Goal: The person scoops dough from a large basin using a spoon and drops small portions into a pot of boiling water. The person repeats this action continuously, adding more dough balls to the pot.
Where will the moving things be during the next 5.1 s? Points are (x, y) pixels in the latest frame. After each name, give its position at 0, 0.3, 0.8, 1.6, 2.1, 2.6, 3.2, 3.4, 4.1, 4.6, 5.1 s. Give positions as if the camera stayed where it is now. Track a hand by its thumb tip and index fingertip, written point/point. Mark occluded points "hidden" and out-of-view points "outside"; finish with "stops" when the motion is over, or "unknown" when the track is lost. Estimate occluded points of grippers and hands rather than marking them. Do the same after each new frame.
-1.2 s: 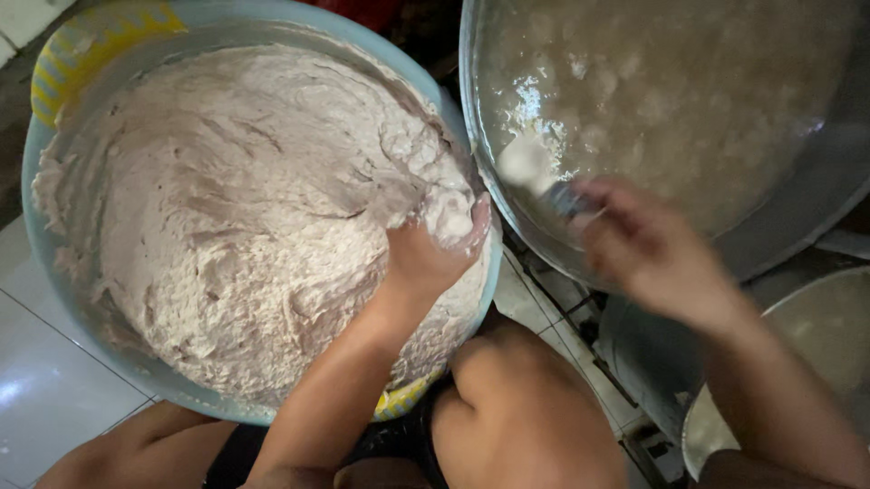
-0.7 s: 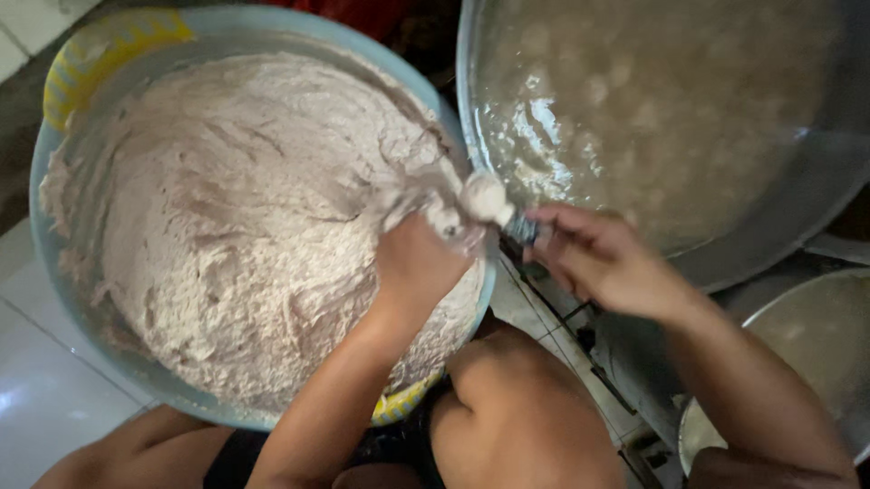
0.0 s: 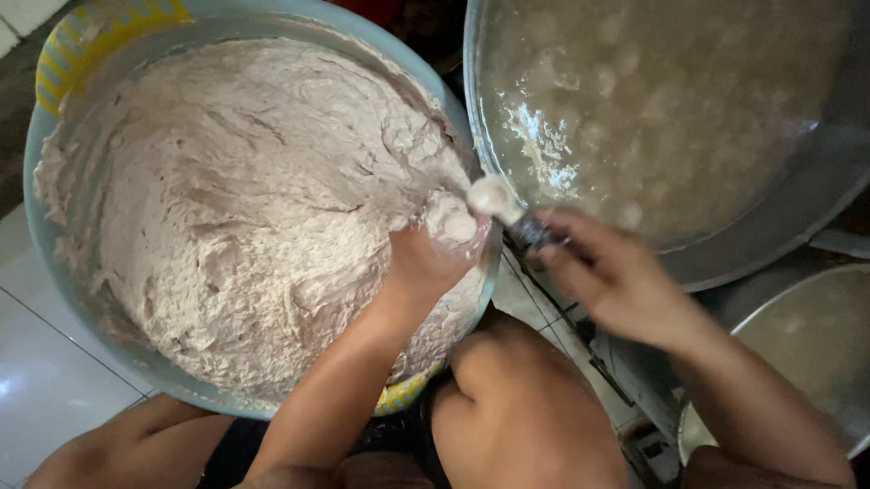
white spoon with dark wrapped handle: (514, 217) (496, 244) (696, 116) (514, 251) (625, 174) (534, 247) (657, 183) (712, 172) (529, 271) (720, 173) (514, 274)
small dough ball: (453, 220) (475, 223) (675, 89) hidden hidden hidden hidden hidden hidden hidden hidden
small dough ball: hidden hidden (439, 227) (482, 237) (619, 146) hidden hidden hidden hidden hidden hidden
small dough ball: hidden hidden hidden hidden hidden (477, 254) (654, 155) hidden hidden hidden hidden
small dough ball: hidden hidden hidden hidden hidden hidden hidden hidden (507, 251) (679, 147) hidden
left hand: (479, 219)/(461, 197) (481, 238)/(459, 216) (467, 232)/(405, 248) (490, 245)/(474, 225) (495, 236)/(468, 227) (496, 246)/(481, 233) (494, 246)/(462, 235) (494, 240)/(482, 239) (502, 253)/(480, 246) (503, 247)/(483, 242) (498, 260)/(485, 241)
right hand: (557, 255)/(543, 219) (529, 280)/(513, 248) (691, 154)/(706, 119) (548, 291)/(538, 253) (636, 222)/(630, 183) (573, 292)/(560, 251) (663, 237)/(656, 201) (709, 207)/(714, 181) (565, 300)/(547, 266) (704, 223)/(707, 200) (544, 308)/(527, 274)

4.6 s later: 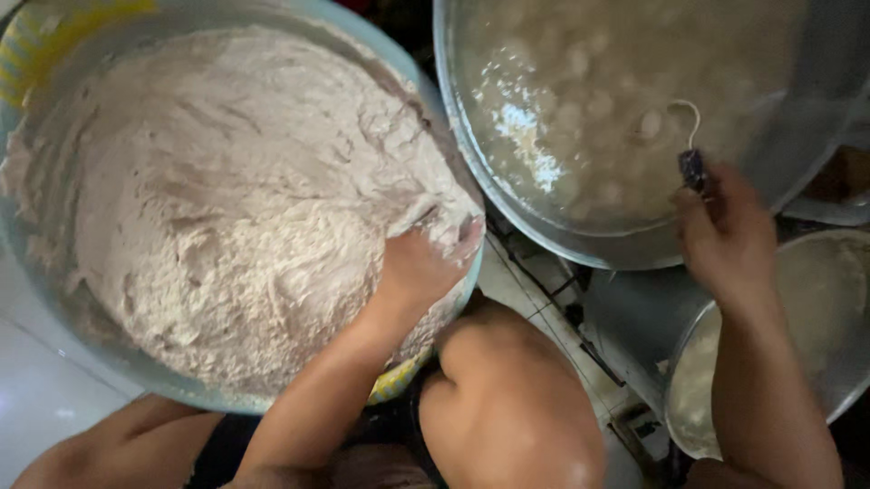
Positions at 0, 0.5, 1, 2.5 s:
white spoon with dark wrapped handle: (691, 147) (497, 254) (678, 52) (257, 123)
left hand: (485, 227)/(466, 224) (481, 241)/(468, 224) (396, 259)/(372, 272) (242, 291)/(229, 274)
right hand: (678, 196)/(680, 174) (528, 285)/(511, 254) (661, 76)/(690, 37) (273, 161)/(259, 96)

